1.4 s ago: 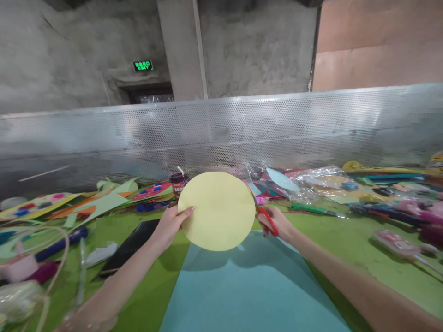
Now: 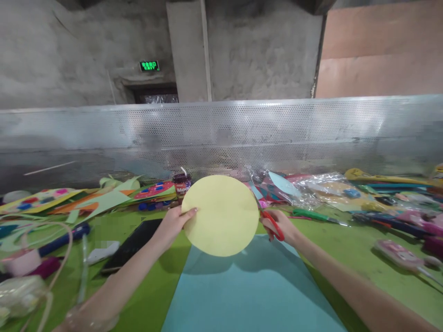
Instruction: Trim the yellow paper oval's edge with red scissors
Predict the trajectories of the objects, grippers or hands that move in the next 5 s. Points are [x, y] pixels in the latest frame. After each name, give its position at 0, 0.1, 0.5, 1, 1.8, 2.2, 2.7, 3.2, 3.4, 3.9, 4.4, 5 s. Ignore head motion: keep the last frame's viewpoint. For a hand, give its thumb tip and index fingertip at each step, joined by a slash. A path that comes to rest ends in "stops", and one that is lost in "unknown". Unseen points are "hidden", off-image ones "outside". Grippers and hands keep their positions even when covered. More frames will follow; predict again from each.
yellow paper oval: [220, 216] [222, 217] [222, 216] [222, 218] [221, 217] [220, 217] [222, 227] [224, 236] [224, 236] [221, 237] [221, 236] [221, 241]
left hand: [198, 209]/[200, 210] [198, 209]/[201, 210] [199, 209]/[202, 208] [200, 211]/[201, 212] [200, 211]/[201, 211] [199, 210]/[201, 210] [201, 212]/[202, 214] [204, 216]/[205, 217] stops

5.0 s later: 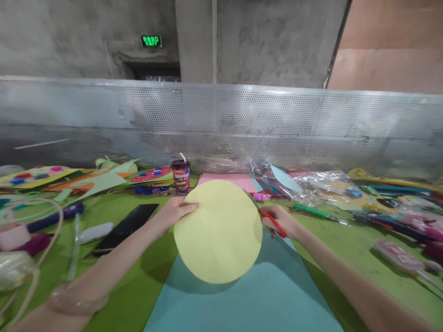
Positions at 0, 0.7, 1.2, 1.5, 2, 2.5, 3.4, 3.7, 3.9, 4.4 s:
yellow paper oval: [218, 231] [217, 232] [218, 235] [218, 235] [217, 236] [218, 236] [217, 240] [218, 241] [217, 243] [217, 255]
left hand: [201, 206]/[202, 205] [201, 206]/[202, 206] [201, 207]/[203, 207] [201, 208]/[202, 209] [202, 208]/[204, 208] [202, 208]/[204, 209] [203, 211]/[205, 211] [203, 212]/[204, 211] [203, 211]/[205, 211] [205, 216]/[206, 218]

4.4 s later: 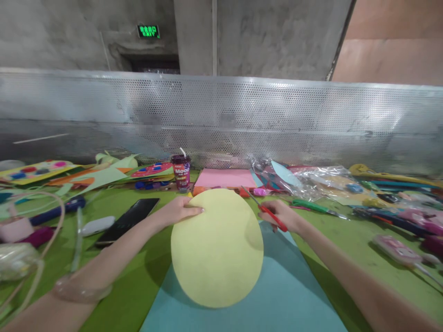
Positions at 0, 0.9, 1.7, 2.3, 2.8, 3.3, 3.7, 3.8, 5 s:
yellow paper oval: [217, 247] [217, 261] stops
red-handled scissors: [267, 210] [262, 219] stops
left hand: [206, 210]/[207, 212] [207, 217]/[208, 222] stops
right hand: [261, 214]/[267, 218] [261, 224]/[264, 228] [259, 223]/[266, 226] [259, 225]/[264, 229] stops

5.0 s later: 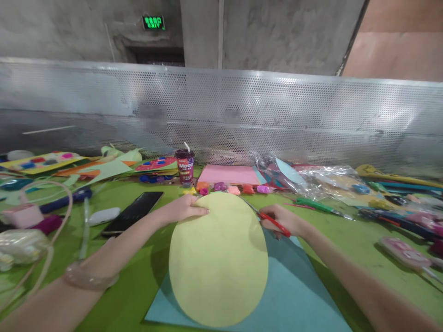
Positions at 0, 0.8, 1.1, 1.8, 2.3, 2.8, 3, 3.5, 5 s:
yellow paper oval: [219, 258] [219, 257] [219, 260] [218, 261] [218, 261] [216, 262] [216, 264] [216, 266] [214, 271]

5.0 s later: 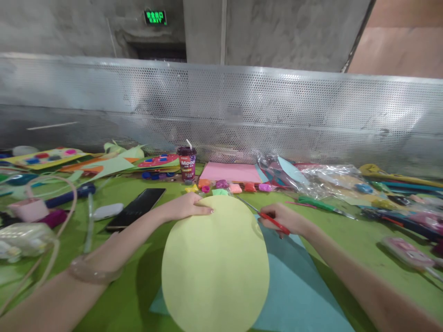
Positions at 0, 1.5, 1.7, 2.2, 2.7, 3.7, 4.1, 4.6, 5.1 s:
yellow paper oval: [216, 267] [221, 216] [223, 217] [222, 215] [221, 218] [222, 214] stops
red-handled scissors: [266, 217] [279, 200] [275, 208] [274, 209] stops
left hand: [212, 212]/[206, 217] [208, 184]/[207, 193] [208, 184]/[207, 192] [205, 183]/[206, 189] [207, 184]/[207, 188] [205, 182]/[205, 187] stops
right hand: [263, 221]/[271, 226] [270, 206]/[278, 212] [267, 210]/[272, 217] [269, 215]/[272, 220] [269, 216]/[271, 220] [266, 213]/[269, 220] stops

